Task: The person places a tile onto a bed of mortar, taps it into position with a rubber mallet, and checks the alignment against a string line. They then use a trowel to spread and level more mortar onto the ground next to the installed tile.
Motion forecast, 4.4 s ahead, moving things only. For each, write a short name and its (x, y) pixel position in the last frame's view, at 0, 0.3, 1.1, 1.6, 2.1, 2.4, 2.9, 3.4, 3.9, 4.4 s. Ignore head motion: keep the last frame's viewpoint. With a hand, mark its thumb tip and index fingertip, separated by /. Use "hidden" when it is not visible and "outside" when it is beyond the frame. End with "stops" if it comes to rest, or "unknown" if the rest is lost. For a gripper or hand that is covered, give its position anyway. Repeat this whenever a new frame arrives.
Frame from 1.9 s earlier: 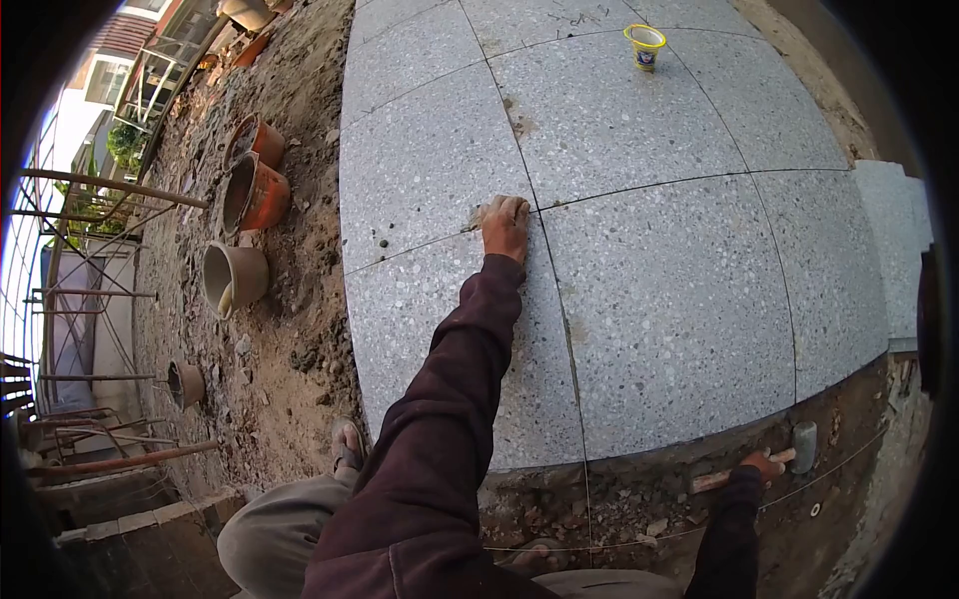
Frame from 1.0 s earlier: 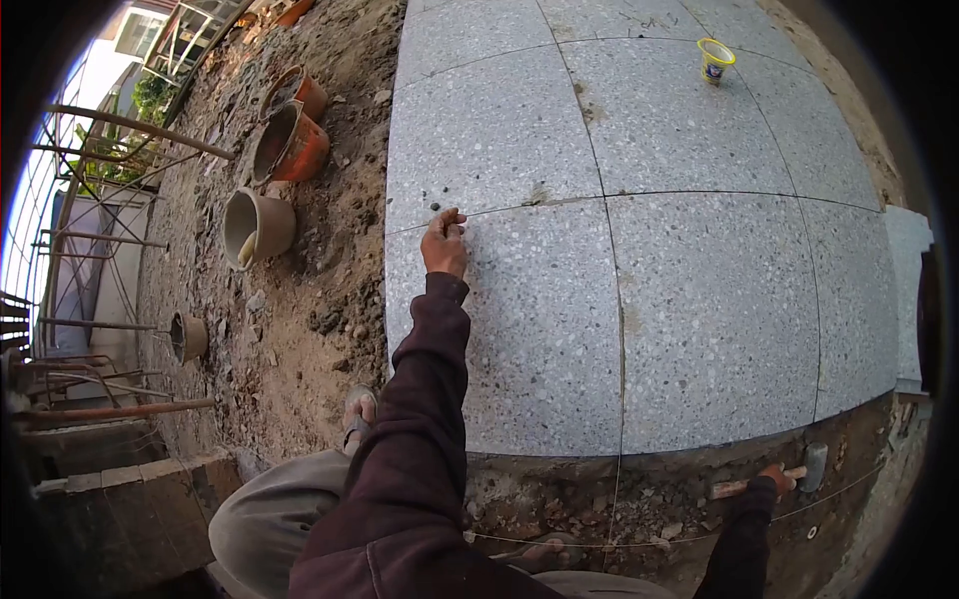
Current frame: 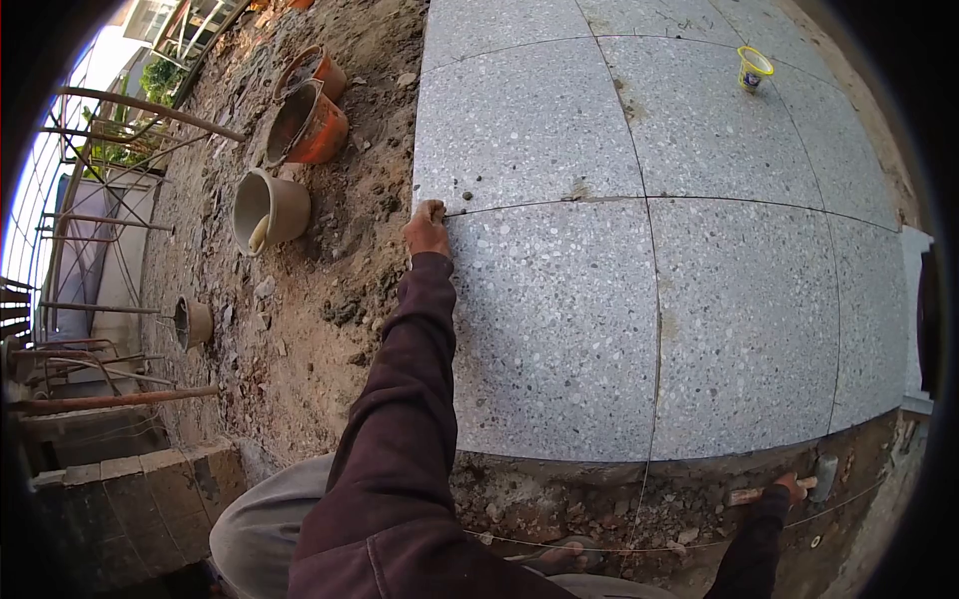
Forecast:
rubber mallet with wooden handle: (806, 484) (805, 483) (804, 483) (804, 483) (805, 482) (806, 482) (703, 421) (634, 360) (621, 403) (597, 474)
left hand: (440, 210)/(437, 205) (439, 210)/(436, 206) (447, 213)/(438, 215) (448, 215)/(440, 214) (562, 356)/(562, 315) (576, 363)/(578, 323) (568, 344)/(552, 296) unknown
right hand: (795, 473)/(799, 489) (796, 472)/(799, 489) (796, 472)/(798, 490) (795, 472)/(800, 489) (795, 473)/(799, 487) (795, 473)/(796, 489) (693, 460)/(707, 443) (631, 410)/(643, 387) (617, 448)/(632, 419) (594, 511)/(616, 488)

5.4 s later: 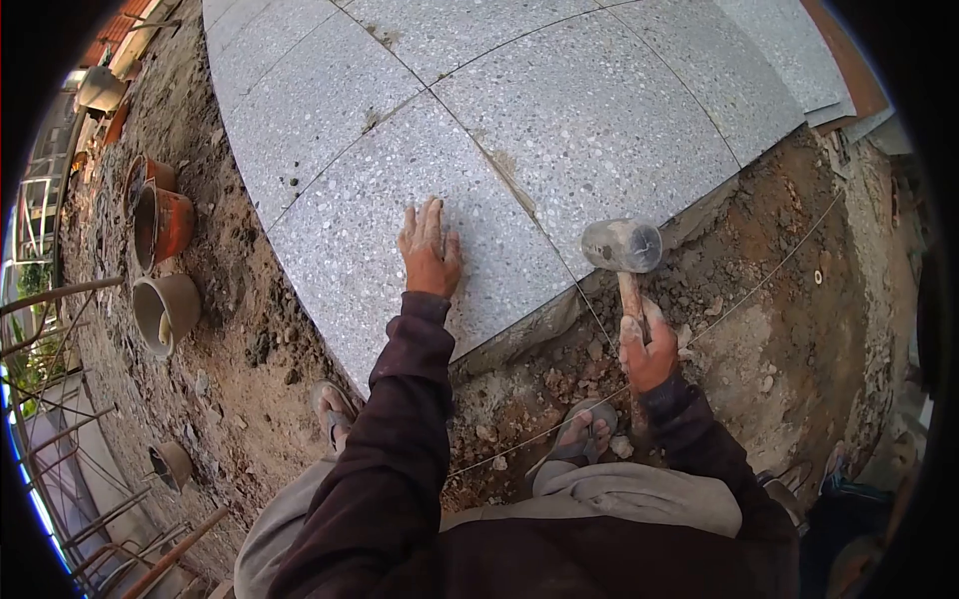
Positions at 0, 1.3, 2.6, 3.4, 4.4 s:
rubber mallet with wooden handle: (628, 279) (491, 307) (750, 343) stops
left hand: (455, 237)/(438, 208) (378, 317)/(342, 306) (585, 293)/(588, 237) (576, 290)/(590, 241) (578, 293)/(585, 233)
right hand: (625, 323)/(630, 302) (526, 343)/(527, 310) (728, 362)/(745, 365) stops

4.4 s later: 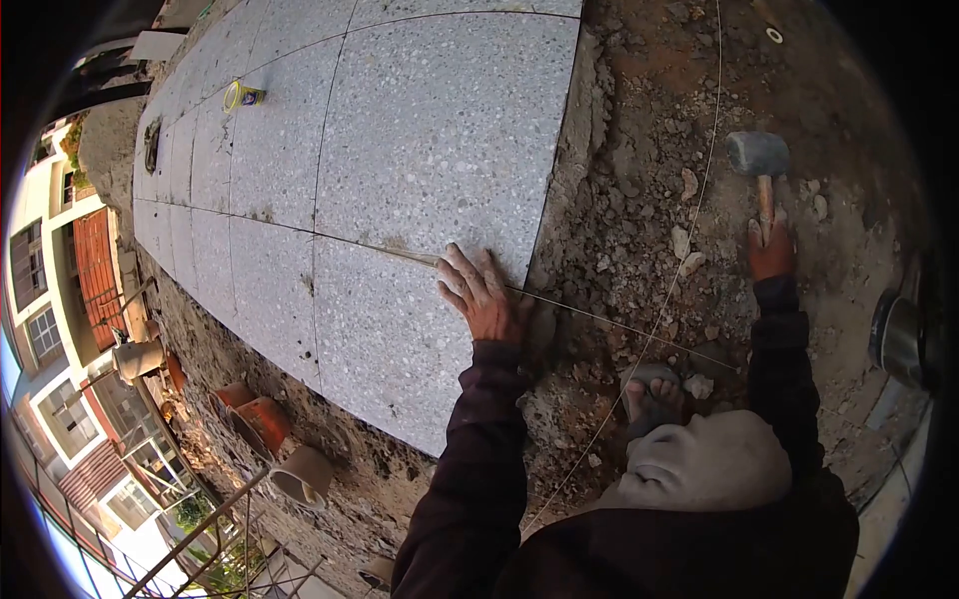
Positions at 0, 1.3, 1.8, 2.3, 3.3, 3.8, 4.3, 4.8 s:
rubber mallet with wooden handle: (764, 181) (766, 178) (769, 177) (769, 175) (793, 205) (658, 463) outside hidden
left hand: (530, 298)/(482, 252) (525, 304)/(454, 292) (414, 430)/(389, 441) (415, 446)/(399, 454) (377, 425)/(355, 426) (408, 491)/(410, 489) outside outside
right hand: (754, 228)/(775, 213) (756, 222)/(777, 208) (754, 218)/(778, 205) (756, 218)/(781, 205) (789, 252)/(814, 232) (676, 525)/(689, 485) outside unknown

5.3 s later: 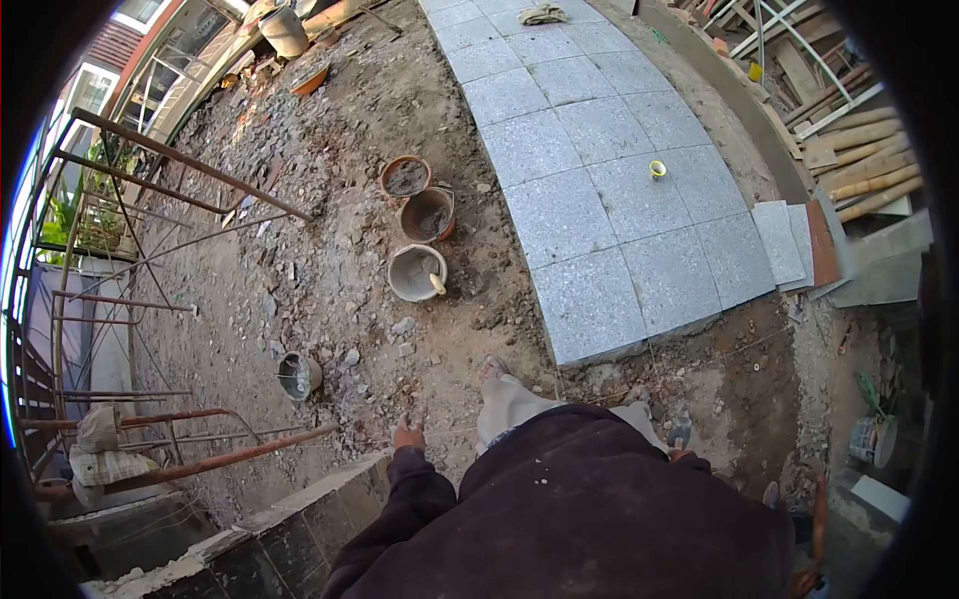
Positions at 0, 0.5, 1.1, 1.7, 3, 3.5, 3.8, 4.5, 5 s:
rubber mallet with wooden handle: (680, 437) (609, 428) (519, 395) (520, 307) (405, 223) (364, 176) stops
left hand: (419, 423)/(406, 417) (324, 441)/(321, 439) (287, 310)/(282, 300) (271, 337)/(269, 330) (186, 129)/(180, 135) (234, 172)/(234, 168) (266, 135)/(267, 128) (310, 71)/(325, 75) (283, 158)/(290, 149)
right hand: (665, 455)/(673, 456) (590, 427)/(592, 436) (498, 372)/(516, 359) (465, 290)/(474, 296) (359, 180)/(370, 166) (336, 167)/(342, 168) (347, 157)/(357, 162) (299, 178)/(303, 181) (294, 318)/(299, 327)

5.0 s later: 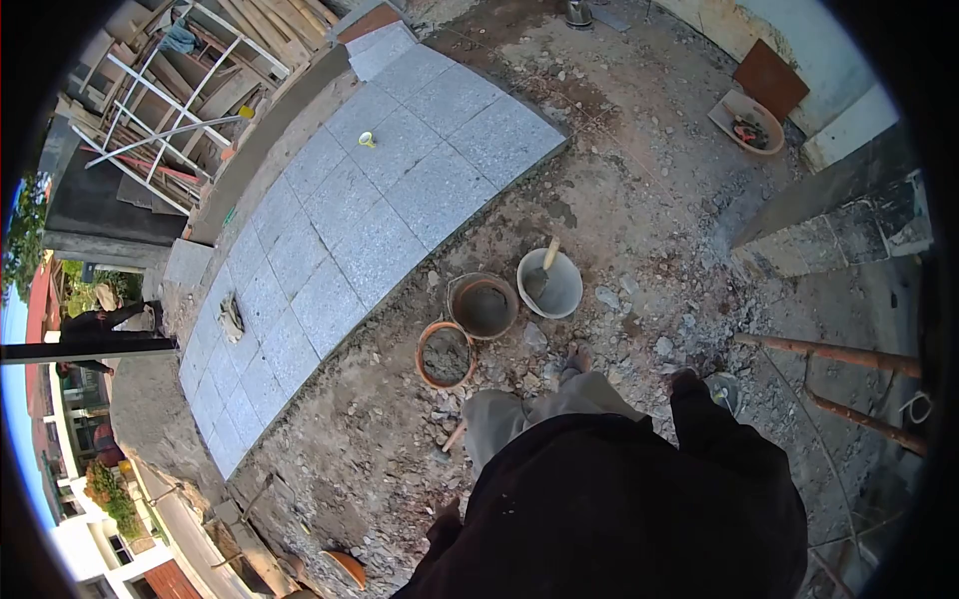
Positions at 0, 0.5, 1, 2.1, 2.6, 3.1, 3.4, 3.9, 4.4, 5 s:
beige plastic bucket: (550, 283) (550, 283) (550, 283) (543, 274) (607, 265) (662, 258) (690, 255) stops
left hand: (451, 496)/(436, 495) (434, 399)/(413, 391) (459, 372)/(440, 372) (507, 349)/(483, 352) unknown
right hand: (664, 391)/(671, 381) (592, 345)/(593, 344) (569, 310)/(574, 315) (566, 289)/(565, 296) unknown

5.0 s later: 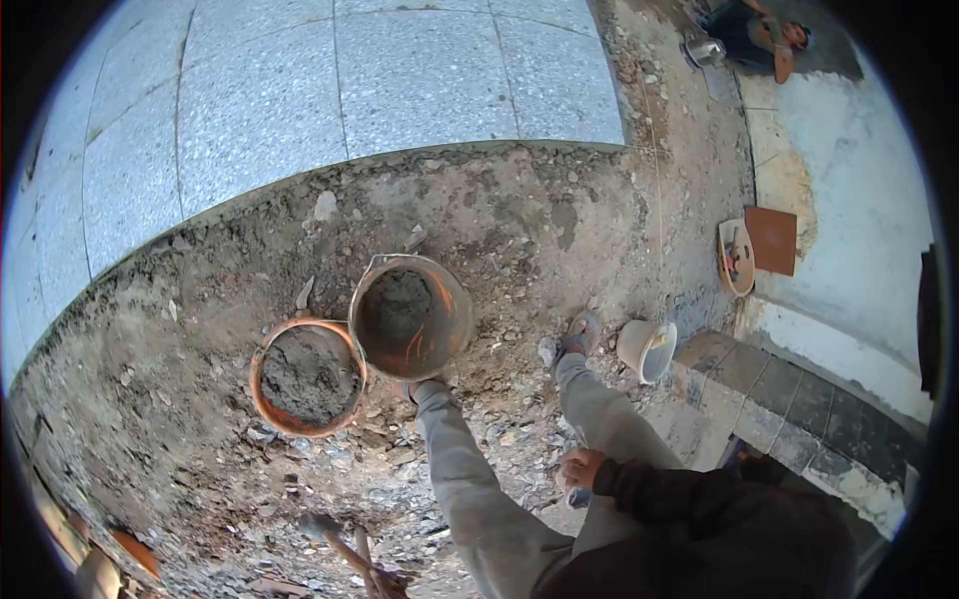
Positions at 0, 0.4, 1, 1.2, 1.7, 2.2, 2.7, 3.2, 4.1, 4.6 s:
rubber mallet with wooden handle: (342, 548) (512, 374) (576, 285) (577, 296) (571, 314) stops
trowel with pale wooden handle: (658, 340) (658, 340) (658, 340) (658, 340) (658, 358) (684, 363) (699, 360) (707, 247) (648, 56) (636, 63)
left hand: (363, 568)/(372, 567) (624, 445)/(606, 453) (617, 323)/(610, 306) (629, 340)/(616, 323) (662, 380)/(651, 371) (671, 378)/(661, 373) (696, 359)/(688, 344) (714, 245)/(693, 235) (720, 171)/(709, 161) (717, 172)/(707, 163)
right hand: (564, 465)/(561, 465) (586, 467)/(579, 470) (670, 356)/(664, 357) (652, 340)/(646, 341) (646, 368)/(647, 365) (681, 379)/(676, 387) (691, 365)/(693, 367) (707, 266)/(703, 270) (653, 64)/(646, 64) (639, 73)/(632, 71)

